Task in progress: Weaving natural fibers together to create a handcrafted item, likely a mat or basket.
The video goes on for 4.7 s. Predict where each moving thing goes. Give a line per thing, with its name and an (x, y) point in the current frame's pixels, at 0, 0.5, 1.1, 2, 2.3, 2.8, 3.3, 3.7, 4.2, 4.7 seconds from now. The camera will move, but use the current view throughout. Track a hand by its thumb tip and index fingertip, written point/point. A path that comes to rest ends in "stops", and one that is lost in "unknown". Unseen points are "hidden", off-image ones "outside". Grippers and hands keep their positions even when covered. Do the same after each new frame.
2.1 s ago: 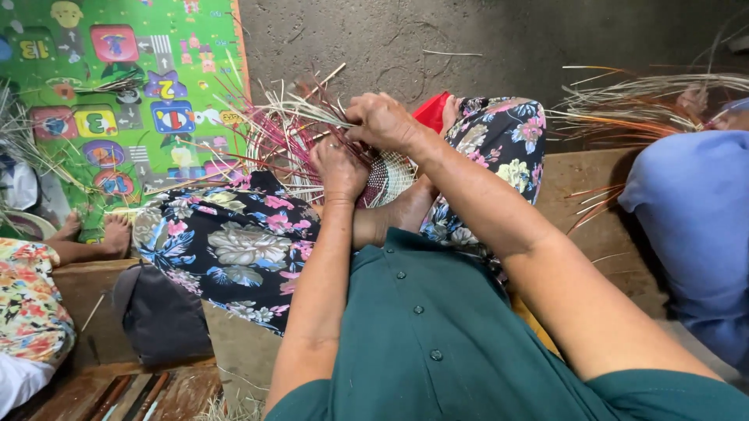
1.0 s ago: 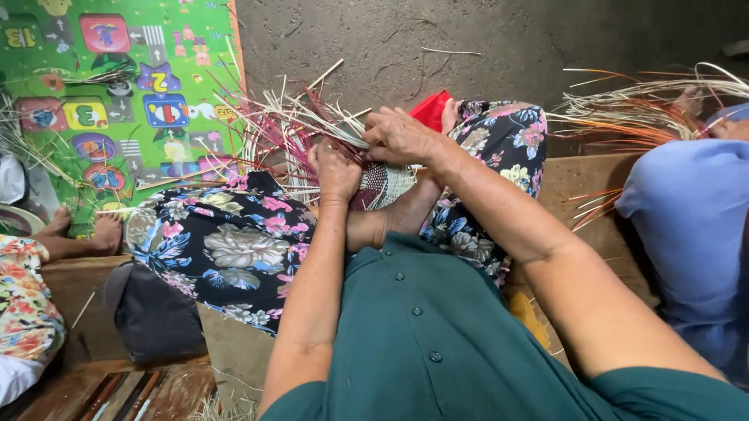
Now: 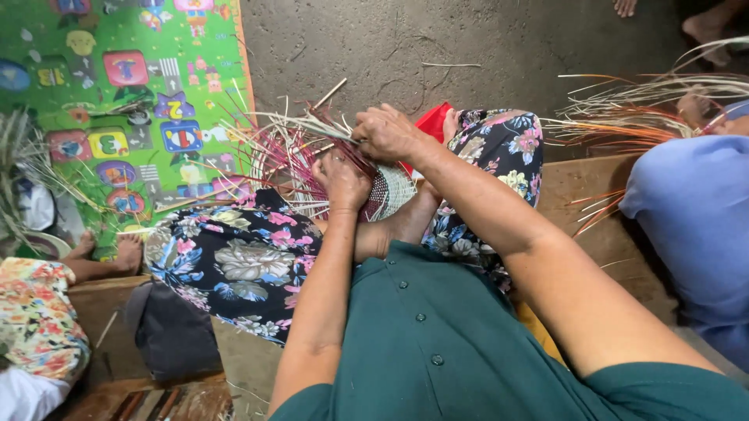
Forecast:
right hand: (359, 149)/(361, 146) (372, 163)/(378, 156) (377, 165)/(373, 160) (358, 149)/(351, 144) (378, 165)/(372, 164) (362, 159)/(356, 149) (364, 153)/(357, 150) (366, 164)/(361, 155) (357, 148)/(350, 139) (380, 141)/(369, 148)

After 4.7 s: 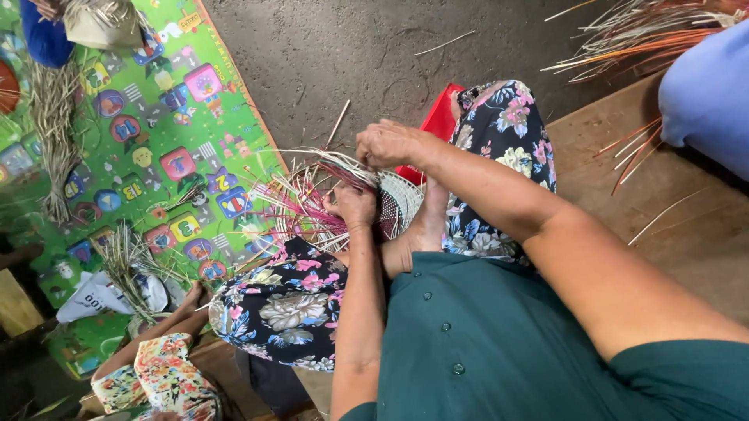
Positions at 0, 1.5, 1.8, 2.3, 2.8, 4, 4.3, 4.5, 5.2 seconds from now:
maroon and cream woven fiber piece: (358, 199) (347, 211) (340, 216) (353, 199) (355, 208) (360, 201) (361, 199) stops
left hand: (368, 188)/(367, 185) (370, 170)/(365, 171) (339, 155)/(336, 166) (172, 161)/(171, 169) (342, 155)/(341, 146) (425, 196)/(421, 177) (420, 196)/(422, 177) (376, 180)/(383, 174) (376, 164)/(361, 161)
right hand: (363, 156)/(359, 165) (287, 180)/(264, 125) (256, 171)/(219, 100) (599, 211)/(592, 192) (515, 205)/(497, 235) (395, 36)/(396, 26) (381, 84)/(396, 62) (374, 156)/(383, 158) (345, 190)/(347, 190)

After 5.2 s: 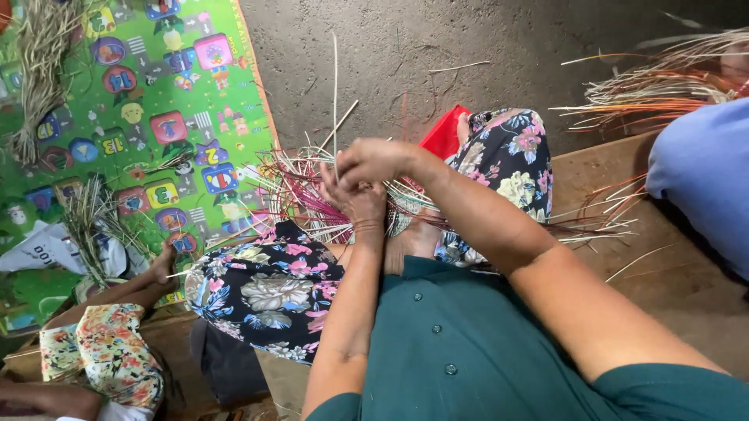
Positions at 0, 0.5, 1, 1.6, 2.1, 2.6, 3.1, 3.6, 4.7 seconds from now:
maroon and cream woven fiber piece: (360, 199) (361, 199) (365, 196) (364, 198) (360, 198) (358, 199) (358, 198) (348, 211) (355, 201)
left hand: (376, 169)/(362, 162) (374, 172)/(362, 168) (384, 173)/(376, 170) (364, 172)/(357, 175) (378, 175)/(360, 166) (356, 180)/(358, 180) (359, 174)/(341, 168) (330, 160)/(336, 159) (362, 206)/(361, 203)
right hand: (347, 186)/(347, 186) (374, 137)/(378, 143) (347, 98)/(346, 99) (366, 166)/(378, 164) (415, 71)/(408, 72) (331, 160)/(331, 165) (365, 153)/(370, 156) (312, 193)/(309, 196) (366, 189)/(355, 173)

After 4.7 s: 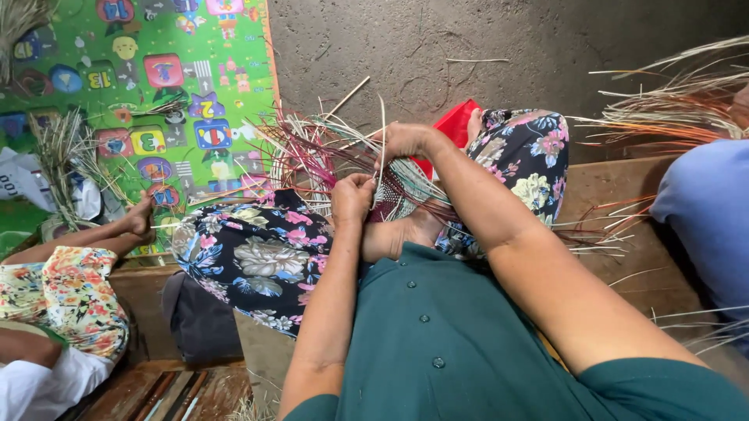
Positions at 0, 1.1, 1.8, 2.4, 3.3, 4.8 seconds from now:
maroon and cream woven fiber piece: (365, 178) (365, 179) (378, 180) (390, 187) (376, 174) (362, 173)
left hand: (372, 184)/(371, 180) (363, 165)/(362, 169) (372, 183)/(368, 179) (416, 285)/(404, 284) (197, 244)/(192, 236) (373, 169)/(370, 158)
right hand: (379, 167)/(369, 149) (377, 176)/(368, 160) (378, 167)/(373, 155) (396, 150)/(393, 148) (409, 149)/(411, 153) (381, 113)/(379, 101)

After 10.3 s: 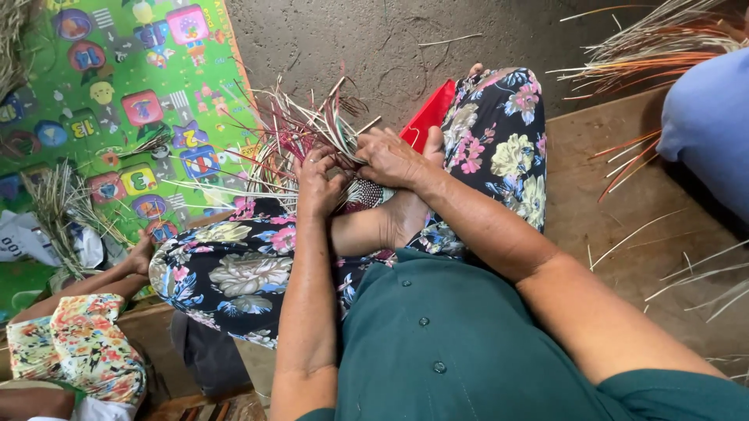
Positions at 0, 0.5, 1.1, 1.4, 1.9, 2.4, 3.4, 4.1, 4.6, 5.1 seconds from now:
left hand: (346, 176)/(343, 171) (352, 182)/(345, 172) (345, 184)/(343, 177) (343, 181)/(339, 175) (344, 184)/(338, 174) (345, 184)/(340, 176) (339, 190)/(331, 179) (343, 190)/(336, 178) (330, 192)/(329, 178) (341, 184)/(342, 172)
right hand: (360, 171)/(366, 167) (360, 171)/(362, 171) (357, 173)/(361, 162) (361, 183)/(359, 171) (347, 167)/(353, 162) (363, 177)/(364, 171) (344, 165)/(349, 165) (359, 176)/(359, 171) (360, 172)/(358, 167) (353, 163)/(356, 158)

